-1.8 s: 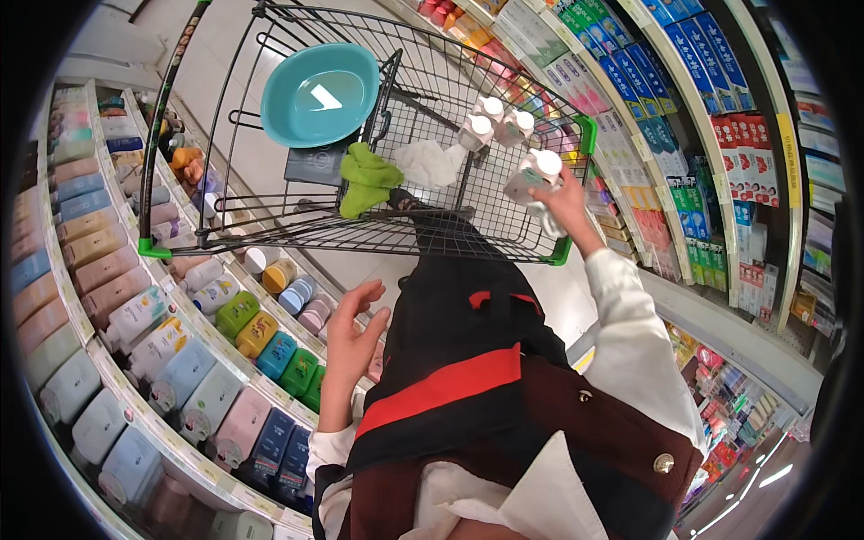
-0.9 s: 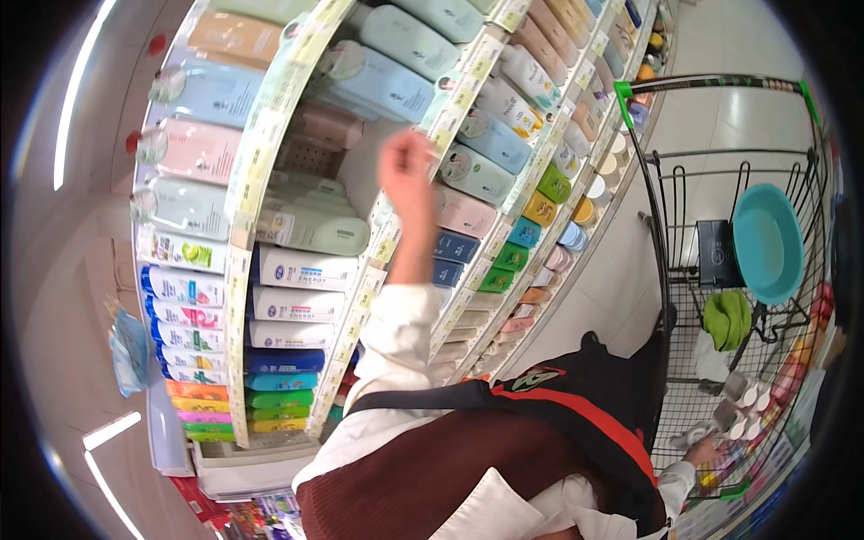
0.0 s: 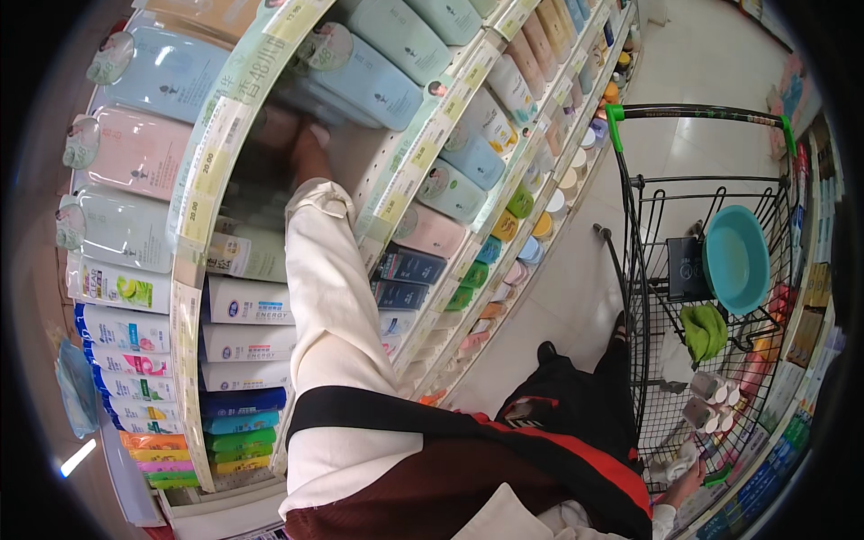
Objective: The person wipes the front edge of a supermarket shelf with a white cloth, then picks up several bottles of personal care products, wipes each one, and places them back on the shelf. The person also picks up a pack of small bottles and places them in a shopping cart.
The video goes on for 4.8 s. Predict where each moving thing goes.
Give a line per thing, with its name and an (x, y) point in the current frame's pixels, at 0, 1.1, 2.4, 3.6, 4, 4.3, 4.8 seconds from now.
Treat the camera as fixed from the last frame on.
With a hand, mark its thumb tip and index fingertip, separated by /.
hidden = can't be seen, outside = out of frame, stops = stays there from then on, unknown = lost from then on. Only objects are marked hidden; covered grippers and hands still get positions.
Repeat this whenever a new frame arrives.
white cloth: (671, 467) (624, 431) (676, 460) (424, 384) (411, 394) (416, 403) (408, 382)
pink pump bottle: (281, 131) (606, 374) (703, 442) hidden hidden hidden hidden
left hand: (300, 117)/(303, 120) (570, 398)/(565, 334) (599, 367)/(614, 346) (403, 377)/(424, 368) (383, 402)/(398, 384) (388, 411)/(399, 396) (390, 379)/(398, 366)
right hand: (699, 460)/(700, 458) (606, 403)/(638, 350) (702, 444)/(711, 452) (272, 175)/(281, 141) (285, 157)/(286, 135) (315, 156)/(312, 136) (273, 161)/(264, 125)

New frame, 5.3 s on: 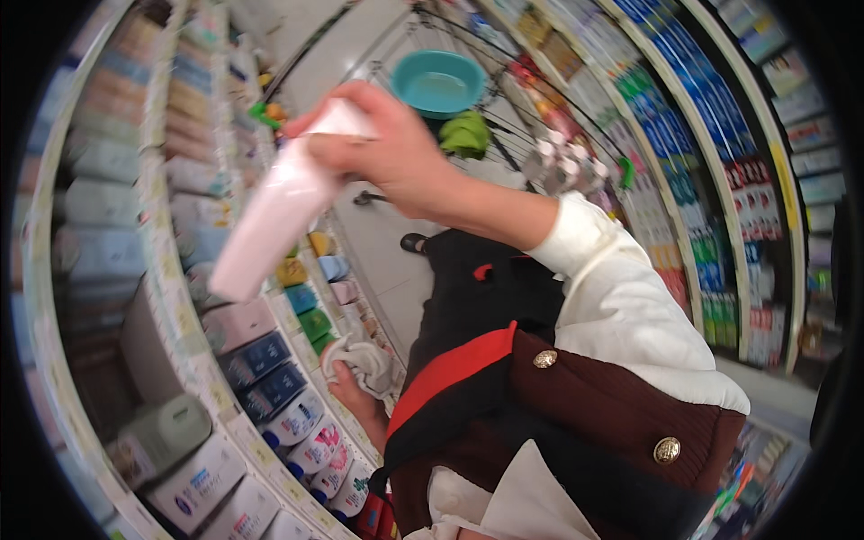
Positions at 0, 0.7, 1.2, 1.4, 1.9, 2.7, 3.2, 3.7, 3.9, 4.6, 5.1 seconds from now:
white cloth: (363, 364) (395, 291) (390, 314) (371, 312) (283, 325) (276, 189) (255, 196) (300, 269) (351, 233) (574, 221) (546, 208)
pink pump bottle: (286, 202) (580, 204) hidden hidden hidden hidden hidden hidden hidden (592, 177) hidden
pink pump bottle: hidden hidden hidden hidden hidden hidden (125, 351) (153, 333) (261, 277) (569, 192) hidden
left hand: (337, 360)/(340, 342) (375, 274)/(373, 266) (379, 296)/(371, 288) (343, 308)/(349, 294) (260, 332)/(239, 309) (92, 312)/(88, 328) (98, 347)/(84, 374) (106, 365)/(110, 344) (229, 275)/(208, 255) (508, 220)/(494, 183) (427, 240)/(408, 217)
right hand: (312, 148)/(317, 117) (579, 193)/(595, 195) (579, 192)/(590, 192) (585, 157)/(596, 152) (304, 345)/(275, 314) (279, 196)/(268, 183) (252, 196)/(246, 192) (298, 253)/(281, 253) (345, 235)/(306, 206) (567, 201)/(583, 185) (556, 225)/(568, 209)

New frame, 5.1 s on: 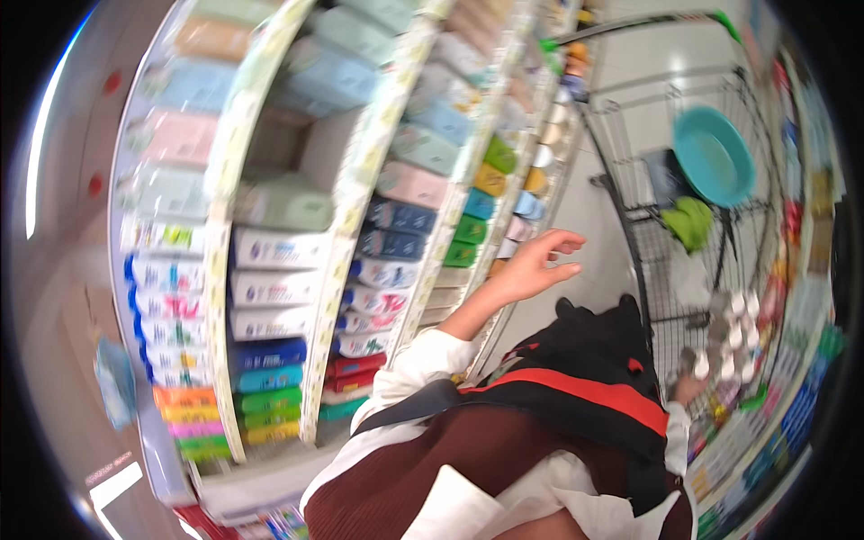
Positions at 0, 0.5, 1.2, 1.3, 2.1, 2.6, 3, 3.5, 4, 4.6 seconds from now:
white cloth: (683, 348) (678, 314) (577, 163) (578, 157) (529, 138) (489, 168) (437, 149) (448, 220) (454, 184) (404, 161)
pink pump bottle: hidden hidden hidden hidden (311, 143) (329, 139) (378, 173) (394, 223) (421, 178) (453, 236)
left hand: (574, 271)/(582, 242) (363, 156)/(357, 146) (265, 109)/(267, 106) (260, 110)/(262, 107) (253, 129)/(256, 124) (264, 156)/(272, 144) (307, 167)/(320, 140) (326, 212)/(361, 171) (407, 218)/(418, 199) (408, 255)/(451, 242)
right hand: (687, 364)/(706, 365) (694, 293)/(703, 292) (580, 139)/(586, 139) (581, 132)/(587, 132) (525, 118)/(531, 115) (496, 124)/(481, 138) (441, 141)/(420, 149) (439, 251)/(438, 184) (428, 194)/(452, 136) (417, 175)/(412, 147)

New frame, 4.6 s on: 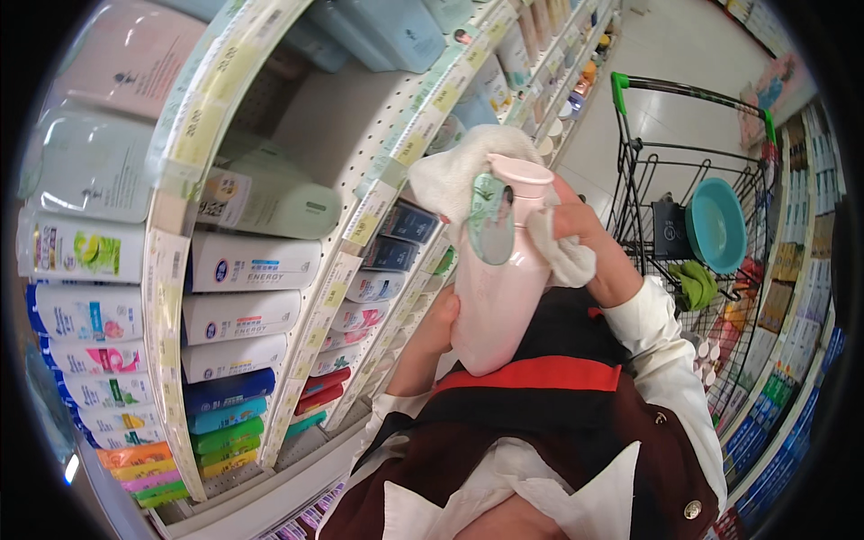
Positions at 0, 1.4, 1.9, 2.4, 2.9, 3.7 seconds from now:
white cloth: (497, 182) (502, 223) (453, 247) (475, 223) (500, 245) (536, 192)
pink pump bottle: (501, 274) (480, 313) (467, 296) (467, 299) (458, 263) (477, 199)
left hand: (450, 294)/(486, 275) (441, 328)/(460, 276) (439, 302)/(487, 262) (435, 288)/(483, 252) (432, 275)/(477, 239) (503, 289)/(446, 197)
right hand: (535, 218)/(496, 160) (491, 206)/(478, 179) (471, 244)/(444, 239) (503, 257)/(499, 209) (510, 286)/(498, 223) (496, 235)/(513, 165)

